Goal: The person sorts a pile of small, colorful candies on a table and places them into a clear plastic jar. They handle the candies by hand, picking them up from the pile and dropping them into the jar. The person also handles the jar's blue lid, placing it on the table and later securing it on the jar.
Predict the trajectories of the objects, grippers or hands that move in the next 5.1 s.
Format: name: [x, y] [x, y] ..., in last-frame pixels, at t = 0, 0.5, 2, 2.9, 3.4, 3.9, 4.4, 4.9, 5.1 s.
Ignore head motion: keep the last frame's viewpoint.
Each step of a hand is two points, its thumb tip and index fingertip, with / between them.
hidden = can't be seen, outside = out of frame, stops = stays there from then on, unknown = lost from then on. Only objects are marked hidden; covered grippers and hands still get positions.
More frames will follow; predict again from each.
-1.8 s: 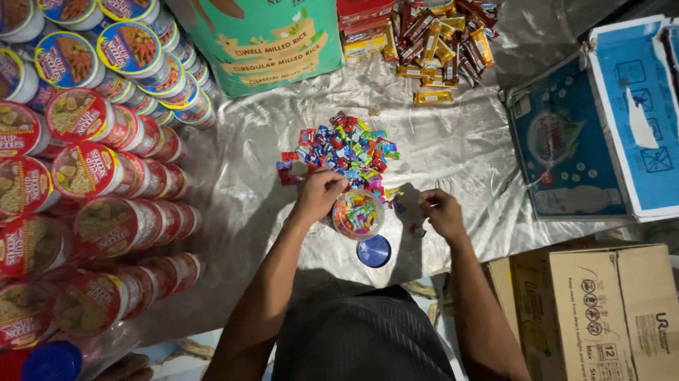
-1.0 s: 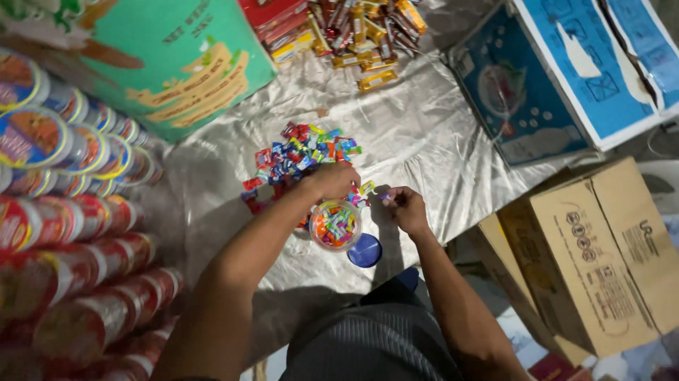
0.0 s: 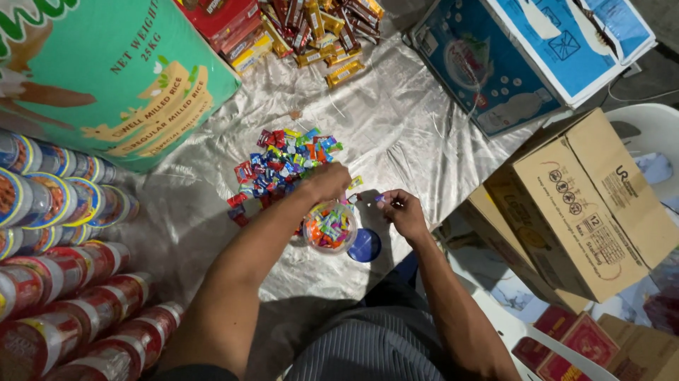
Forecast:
red wrapped candy: hidden hidden hidden hidden hidden hidden hidden [332, 196] [346, 186]
left hand: [340, 192]/[340, 194] [323, 176]/[324, 164] [276, 250]/[270, 241] [283, 202]/[295, 183] [291, 198]/[294, 192] [286, 193]/[285, 197] [285, 204]/[283, 198] [321, 210]/[318, 193] [331, 220]/[319, 191]
right hand: [379, 204]/[381, 200] [374, 199]/[373, 193] [343, 204]/[339, 203] [316, 190]/[316, 181] [314, 187]/[313, 183] [330, 181]/[330, 176] [357, 183]/[357, 178] [340, 193]/[341, 194] [359, 188]/[358, 179]

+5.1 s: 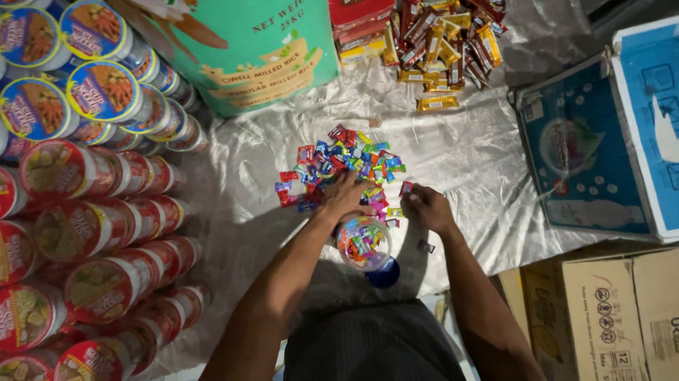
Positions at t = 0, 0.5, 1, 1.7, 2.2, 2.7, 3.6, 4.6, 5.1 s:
yellow wrapped candy: hidden hidden hidden [359, 182] [361, 216] hidden hidden hidden hidden
yellow wrapped candy: hidden hidden hidden [389, 193] [377, 203] [374, 215] hidden hidden hidden
left hand: [374, 215]/[373, 184] [368, 197]/[368, 187] [374, 201]/[367, 189] [355, 190]/[358, 185] [358, 225]/[356, 213] [350, 229]/[349, 219] [309, 212]/[310, 207] [320, 196]/[320, 195] [336, 198]/[345, 177]
right hand: [411, 197]/[413, 188] [420, 250]/[424, 238] [399, 211]/[400, 199] [390, 199]/[389, 196] [380, 211]/[380, 204] [382, 223]/[380, 216] [390, 185]/[389, 186] [373, 177]/[370, 174] [364, 187]/[360, 171]

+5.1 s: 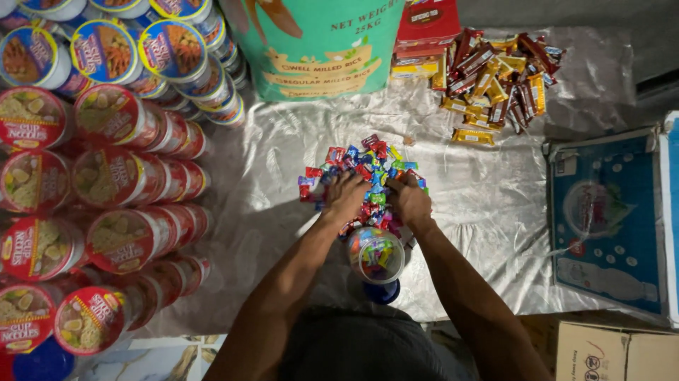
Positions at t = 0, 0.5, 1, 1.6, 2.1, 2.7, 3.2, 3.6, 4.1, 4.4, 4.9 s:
clear plastic jar with candies: [378, 254] [378, 254] [378, 254] [378, 254] [368, 246] [368, 249] [365, 251] [416, 242] [539, 232] [530, 233] [523, 236]
blue jar lid: [381, 289] [381, 289] [381, 289] [381, 289] [381, 289] [381, 289] [381, 289] [381, 289] [387, 283] [390, 280] [394, 275]
blue wrapped candy: hidden [403, 190] [419, 209] [425, 208] hidden hidden hidden hidden hidden hidden hidden
left hand: [357, 202]/[371, 183] [359, 190]/[358, 181] [381, 240]/[387, 228] [354, 221]/[355, 199] [342, 240]/[347, 221] [375, 276]/[346, 219] [376, 277]/[347, 220] [412, 267]/[402, 206] [520, 253]/[543, 200] [511, 251]/[532, 203] [387, 287]/[400, 252]
right hand: [387, 198]/[387, 181] [394, 194]/[400, 186] [417, 215]/[421, 208] [423, 217]/[428, 212] [374, 238]/[378, 229] [391, 243]/[380, 220] [368, 283]/[383, 221] [402, 267]/[440, 218] [513, 236]/[575, 229] [509, 237]/[566, 231] [440, 264]/[442, 259]

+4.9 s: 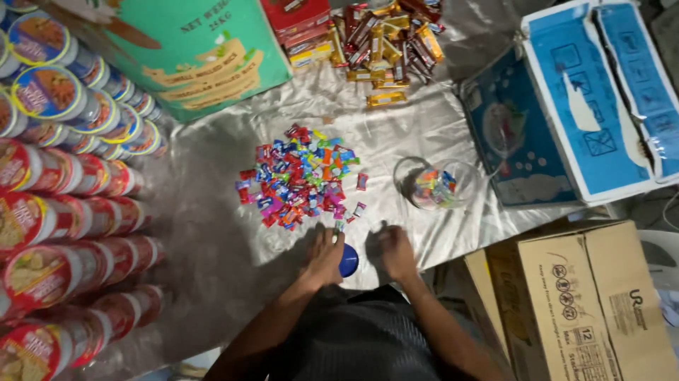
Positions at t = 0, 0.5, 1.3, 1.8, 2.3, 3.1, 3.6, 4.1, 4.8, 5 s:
clear plastic jar with candies: [442, 186] [442, 186] [442, 178] [445, 182] [445, 179] [398, 188] stops
blue jar lid: [345, 260] [366, 238] [457, 172] [461, 178] [461, 172] [406, 182] stops
pile of small colorful candies: [298, 178] [298, 178] [298, 178] [298, 178] [298, 178] [298, 178] [289, 174] [289, 183] [283, 193] [283, 193]
left hand: [338, 273]/[342, 237] [372, 258]/[356, 216] [456, 194]/[433, 157] [447, 213]/[448, 159] [448, 197]/[441, 159] [310, 223]/[308, 219] [271, 199]/[247, 185] [293, 188]/[282, 181] [266, 234]/[255, 208] [293, 264]/[283, 240]
right hand: [384, 236]/[387, 231] [364, 223]/[353, 226] [433, 183]/[444, 153] [438, 194]/[438, 168] [434, 172]/[449, 158] [364, 188]/[366, 172] [298, 186]/[315, 158] [294, 189]/[290, 177] [345, 206]/[350, 190] [313, 261]/[323, 212]

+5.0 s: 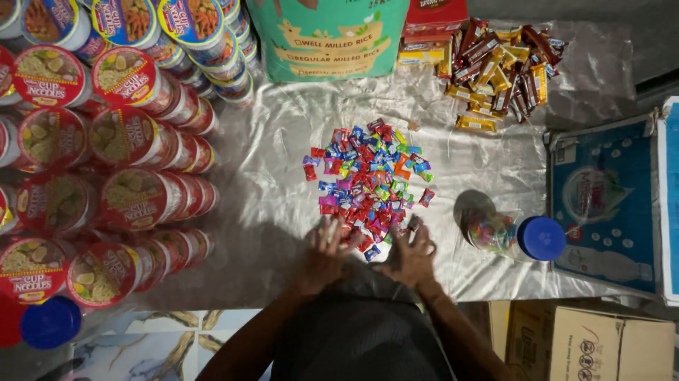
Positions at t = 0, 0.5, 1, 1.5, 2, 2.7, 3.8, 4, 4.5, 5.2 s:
empty clear plastic jar: [93, 315] [93, 315] [93, 315] [93, 315] [93, 315] [93, 315] [93, 315] [93, 315] [96, 244] [184, 315]
blue jar lid: [50, 323] [50, 323] [50, 323] [50, 323] [50, 323] [50, 323] [50, 323] [50, 323] [64, 233] [157, 311]
pile of small colorful candies: [368, 186] [370, 169] [369, 170] [367, 182] [371, 181] [378, 162] stops
left hand: [356, 258]/[357, 232] [364, 227]/[368, 200] [350, 160]/[335, 132] [363, 157]/[348, 136] [349, 176]/[333, 153] [405, 216]/[395, 193] [277, 240]/[265, 231] [211, 265]/[199, 267] [127, 248]/[107, 251] [202, 303]/[188, 306]
right hand: [374, 261]/[399, 218] [366, 226]/[378, 192] [397, 162]/[414, 139] [368, 146]/[376, 128] [380, 176]/[390, 149] [393, 221]/[383, 215] [314, 196]/[307, 186] [257, 229]/[248, 220] [136, 224]/[121, 198] [198, 289]/[186, 258]

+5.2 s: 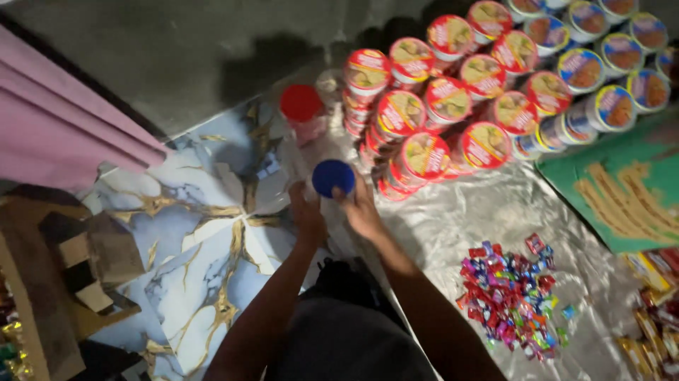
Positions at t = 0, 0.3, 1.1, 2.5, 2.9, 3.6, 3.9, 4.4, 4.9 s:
empty clear plastic jar: [333, 199] [386, 265] outside outside outside outside outside outside outside
blue jar lid: [333, 179] [399, 252] outside outside outside outside outside outside outside
left hand: [317, 198]/[307, 187] [370, 250]/[356, 229] outside/[613, 343] outside outside outside outside/[673, 377] outside [583, 365]/[625, 334]
right hand: [338, 192]/[353, 169] [389, 265]/[408, 235] outside outside outside outside outside outside outside

